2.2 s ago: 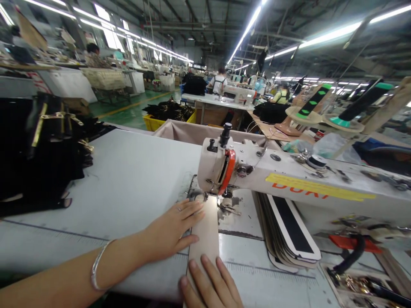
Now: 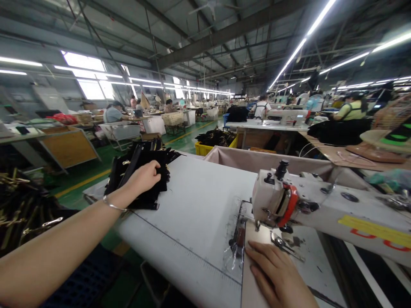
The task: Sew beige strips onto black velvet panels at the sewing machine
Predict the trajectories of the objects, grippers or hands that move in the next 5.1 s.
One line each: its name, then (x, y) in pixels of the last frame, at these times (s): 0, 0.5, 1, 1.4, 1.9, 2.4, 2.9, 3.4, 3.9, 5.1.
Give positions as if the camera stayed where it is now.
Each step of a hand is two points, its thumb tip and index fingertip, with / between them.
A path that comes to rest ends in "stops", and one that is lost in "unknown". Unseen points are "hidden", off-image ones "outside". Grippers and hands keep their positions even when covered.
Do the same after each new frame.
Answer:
beige strip: (255, 269) (253, 270) (256, 287) (270, 297) (266, 295) (268, 297) (268, 300) (268, 303) (267, 291) (265, 235)
black velvet panel: (143, 187) (144, 182) (195, 213) (232, 285) (226, 283) (228, 280) (231, 285) (230, 287) (234, 257) (238, 218)
left hand: (156, 175)/(157, 168) (164, 162)/(165, 156) (210, 181)/(213, 184) (246, 226)/(247, 231) (249, 230)/(252, 233) (253, 226)/(256, 229) (252, 246)/(259, 240) (253, 243)/(259, 237) outside (246, 259)/(259, 263)
right hand: (255, 269)/(245, 251) (256, 267)/(245, 250) (264, 257)/(251, 241) (266, 259)/(256, 238) (267, 261)/(256, 235) (267, 260)/(258, 232) (267, 260)/(258, 236) (267, 258)/(259, 235) (268, 261)/(259, 239) (268, 261)/(259, 238)

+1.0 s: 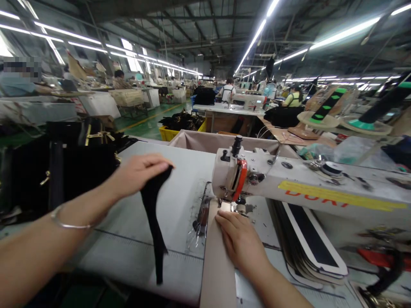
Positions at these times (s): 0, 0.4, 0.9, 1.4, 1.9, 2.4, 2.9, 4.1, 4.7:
beige strip: (218, 257) (229, 261) (226, 261) (227, 261) (227, 264) (227, 266) (226, 257) (226, 210) (224, 209)
black velvet panel: (153, 205) (198, 261) (193, 261) (194, 258) (197, 261) (195, 263) (199, 236) (203, 200) (204, 182)
left hand: (167, 167)/(172, 170) (210, 206)/(212, 210) (213, 209)/(215, 211) (216, 204)/(219, 206) (215, 223)/(221, 216) (216, 220)/(221, 213) (211, 304)/(227, 272) (209, 236)/(221, 235) (216, 210)/(220, 214)
right hand: (224, 229)/(214, 218) (226, 231)/(218, 215) (227, 232)/(219, 212) (228, 231)/(221, 209) (228, 231)/(221, 212) stops

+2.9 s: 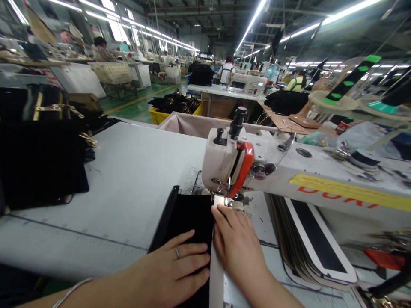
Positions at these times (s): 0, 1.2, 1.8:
beige strip: (216, 257) (219, 203) (217, 202)
black velvet panel: (186, 233) (193, 191) (194, 171)
left hand: outside/(216, 280) (198, 233)/(211, 232) (207, 203)/(212, 207)

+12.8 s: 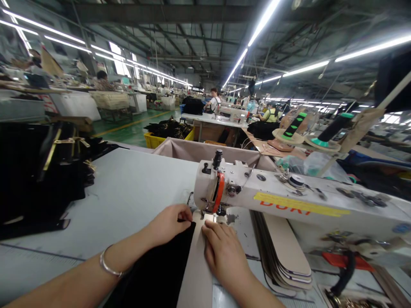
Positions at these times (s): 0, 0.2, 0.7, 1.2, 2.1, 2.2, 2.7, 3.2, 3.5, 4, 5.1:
beige strip: (197, 269) (203, 270) (207, 274) (206, 270) (205, 247) (204, 246) (205, 246) (206, 281) (206, 281) (206, 279) (206, 267)
black velvet panel: (157, 269) (171, 268) (175, 269) (180, 263) (181, 242) (181, 242) (181, 242) (174, 279) (174, 282) (174, 280) (179, 251)
left hand: (189, 224)/(192, 222) (196, 221)/(197, 221) (199, 218)/(203, 218) (197, 225)/(204, 223) (205, 127)/(219, 111) unknown
right hand: (211, 244)/(202, 230) (211, 243)/(203, 223) (212, 244)/(203, 221) (213, 244)/(202, 224) (215, 240)/(202, 226) (216, 240)/(203, 226) (216, 240)/(203, 226) (211, 242)/(202, 225) (212, 242)/(202, 226) (212, 242)/(203, 225) (212, 257)/(202, 242)

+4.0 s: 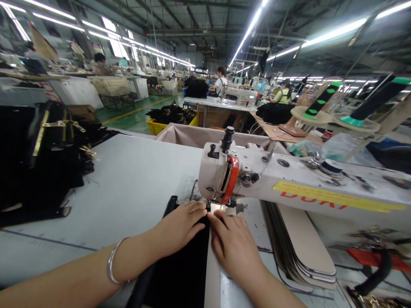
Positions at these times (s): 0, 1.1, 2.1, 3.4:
beige strip: (213, 269) (212, 259) (215, 215) (213, 208)
black velvet panel: (180, 267) (184, 239) (191, 195) (189, 180)
left hand: (203, 224)/(210, 214) (190, 305)/(210, 291) (198, 234)/(206, 235) (203, 206)/(207, 211)
right hand: (219, 232)/(209, 214) (219, 248)/(208, 232) (219, 244)/(208, 229) (217, 226)/(208, 211)

